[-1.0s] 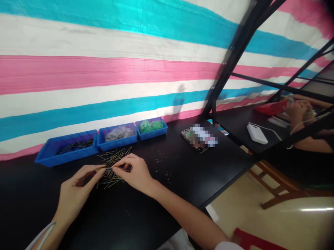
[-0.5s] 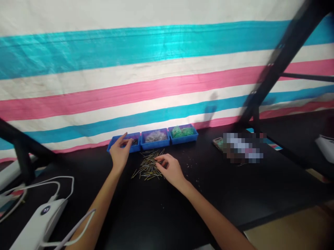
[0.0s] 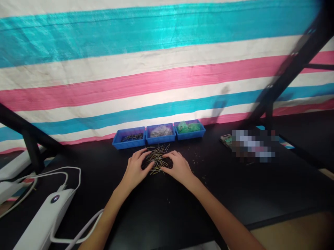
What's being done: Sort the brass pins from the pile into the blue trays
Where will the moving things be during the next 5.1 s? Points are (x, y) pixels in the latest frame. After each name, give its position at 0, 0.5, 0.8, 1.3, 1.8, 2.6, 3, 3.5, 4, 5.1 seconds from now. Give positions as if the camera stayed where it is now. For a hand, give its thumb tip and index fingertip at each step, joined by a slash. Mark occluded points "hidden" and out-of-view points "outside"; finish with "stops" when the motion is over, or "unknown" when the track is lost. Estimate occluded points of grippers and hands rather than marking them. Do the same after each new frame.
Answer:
thin brass pin: hidden hidden hidden (157, 158) (157, 158) (155, 162) (158, 164) (131, 137) hidden hidden
left hand: (152, 162)/(152, 152) (157, 167)/(158, 159) (154, 164)/(155, 157) (156, 162)/(158, 161) (156, 162)/(156, 161) (154, 162)/(154, 161) (158, 168)/(159, 167) (134, 138)/(132, 135) (147, 155)/(147, 147) (164, 175)/(167, 165)
right hand: (163, 167)/(163, 158) (163, 165)/(162, 162) (165, 161)/(163, 158) (159, 160)/(158, 155) (158, 161)/(156, 155) (157, 166)/(156, 166) (158, 161)/(158, 162) (160, 161)/(160, 163) (162, 160)/(160, 159) (241, 156)/(244, 146)

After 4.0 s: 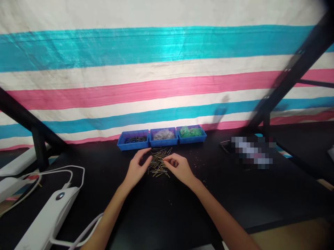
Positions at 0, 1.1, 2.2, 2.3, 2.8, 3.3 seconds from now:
left hand: (152, 157)/(152, 149) (166, 177)/(170, 167) (164, 173)/(166, 164) (165, 174)/(167, 164) (164, 173)/(166, 164) (161, 172)/(164, 164)
right hand: (166, 162)/(164, 161) (241, 162)/(244, 152) (240, 170)/(243, 155) (238, 169)/(241, 154) (238, 165)/(243, 150) (245, 162)/(246, 150)

